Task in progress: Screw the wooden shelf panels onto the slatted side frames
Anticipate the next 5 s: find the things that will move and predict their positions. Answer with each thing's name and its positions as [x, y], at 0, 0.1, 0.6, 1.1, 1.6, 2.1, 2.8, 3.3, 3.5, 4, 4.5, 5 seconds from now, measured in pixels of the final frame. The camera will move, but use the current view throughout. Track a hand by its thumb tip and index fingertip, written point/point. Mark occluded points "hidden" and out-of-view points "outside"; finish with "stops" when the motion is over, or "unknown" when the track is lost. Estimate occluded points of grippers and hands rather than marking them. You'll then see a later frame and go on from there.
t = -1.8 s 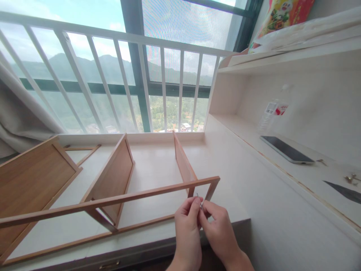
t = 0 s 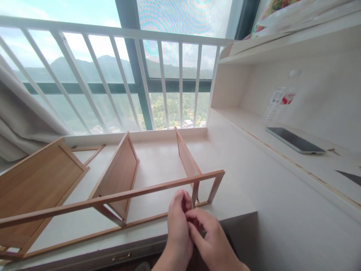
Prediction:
metal hex key: hidden hidden hidden [201, 197] [205, 190] [205, 194] [205, 192] [201, 193] [204, 195] [204, 192] [206, 191] [206, 189]
left hand: [184, 190]/[186, 205] [185, 190]/[187, 205] [197, 193]/[201, 205] [201, 182]/[206, 189] [202, 180]/[207, 189] [205, 182]/[210, 191] [202, 179]/[208, 190] [201, 187]/[203, 199] [204, 184]/[207, 194] [205, 183]/[207, 196] [206, 181]/[208, 194] [206, 180]/[208, 193]
right hand: [188, 225]/[183, 224] [188, 226]/[186, 229] [198, 200]/[193, 201] [203, 201]/[201, 205] [207, 199]/[204, 201] [208, 199]/[205, 202] [208, 198]/[206, 202] [202, 199]/[201, 205] [207, 200]/[205, 203] [208, 199]/[205, 205] [210, 196]/[207, 201] [210, 194]/[207, 201]

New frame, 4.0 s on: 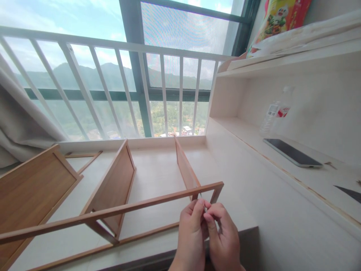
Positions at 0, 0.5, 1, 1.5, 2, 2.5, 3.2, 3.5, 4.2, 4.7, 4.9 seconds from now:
metal hex key: [205, 207] [207, 207] [207, 205] [205, 198] [205, 198] [205, 198] [204, 198] [204, 198] [204, 195] stops
small silver screw: [201, 196] [201, 195] [201, 193] [200, 190] hidden hidden [200, 188] [199, 189] [200, 187] stops
left hand: [206, 199]/[208, 212] [207, 196]/[209, 209] [207, 195]/[209, 208] [204, 191]/[208, 199] [204, 189]/[209, 194] [204, 189]/[208, 196] [201, 188]/[207, 195] [201, 188]/[207, 195] [197, 188]/[201, 199] [195, 194]/[189, 193] [195, 193]/[190, 190]
right hand: [208, 216]/[206, 222] [211, 212]/[208, 218] [211, 210]/[208, 218] [207, 203]/[207, 221] [211, 195]/[211, 215] [206, 195]/[208, 214] [206, 203]/[207, 203] [206, 202]/[206, 207] [205, 202]/[203, 209] [206, 201]/[205, 205] [208, 203]/[204, 206]

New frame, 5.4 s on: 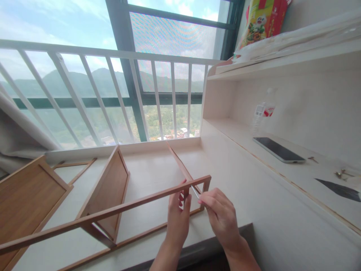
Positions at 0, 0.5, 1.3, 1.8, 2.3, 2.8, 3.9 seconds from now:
metal hex key: [196, 193] [196, 190] [197, 195] [213, 204] hidden hidden hidden
slatted wooden side frame: [105, 214] [107, 212] [106, 212] [106, 212] [105, 216] [99, 223] [105, 213]
wooden shelf panel: [183, 168] [183, 168] [183, 168] [183, 168] [187, 174] [183, 178] [179, 174]
left hand: [188, 195]/[183, 183] [187, 193]/[183, 180] [187, 193]/[185, 181] [186, 194]/[183, 181] [186, 199]/[184, 185] [193, 199]/[185, 190] [185, 204]/[182, 194]
right hand: [205, 200]/[198, 203] [205, 197]/[195, 194] [202, 200]/[199, 203] [219, 190]/[215, 197] [205, 191]/[206, 190] [192, 203]/[190, 203] [229, 236]/[228, 250]

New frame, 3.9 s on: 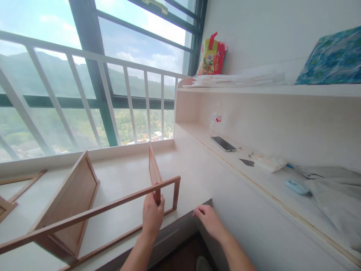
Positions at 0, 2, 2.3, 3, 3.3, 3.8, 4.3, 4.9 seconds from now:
slatted wooden side frame: [79, 218] [67, 227] [67, 227] [67, 227] [67, 227] [88, 221] [96, 218] [93, 218]
small silver screw: hidden hidden [240, 149] [173, 223] [169, 222] hidden hidden hidden
right hand: [194, 210]/[194, 220] [246, 153]/[247, 157] [242, 150]/[242, 150] [173, 223]/[173, 224] [170, 222]/[169, 226] [169, 221]/[168, 223] stops

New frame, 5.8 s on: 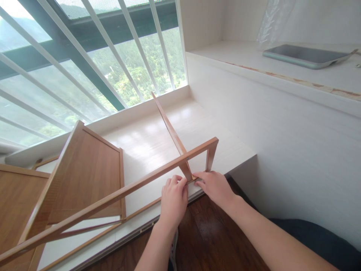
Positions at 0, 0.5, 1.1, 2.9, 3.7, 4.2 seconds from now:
metal hex key: [197, 179] [201, 191] hidden hidden [214, 235] [207, 214]
slatted wooden side frame: [96, 208] [93, 219] [88, 226] [132, 213] stops
wooden shelf panel: [173, 135] [174, 142] [176, 147] [180, 149] stops
left hand: [184, 187]/[189, 186] [185, 196]/[191, 200] [183, 210]/[186, 220] [228, 215]/[227, 216] [210, 213]/[211, 217] [203, 199]/[205, 202]
right hand: [197, 183]/[192, 176] [199, 194]/[195, 187] [200, 202]/[197, 193] [224, 235]/[214, 232] [214, 237]/[212, 237] [211, 228]/[214, 225]

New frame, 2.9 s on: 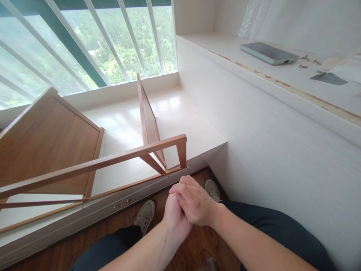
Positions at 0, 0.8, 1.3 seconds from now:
metal hex key: hidden [173, 202] [171, 187]
left hand: [188, 188]/[187, 188] [172, 185]/[173, 188] [169, 174]/[171, 177]
right hand: [178, 198]/[169, 195] [173, 203]/[171, 203] [172, 197]/[176, 196]

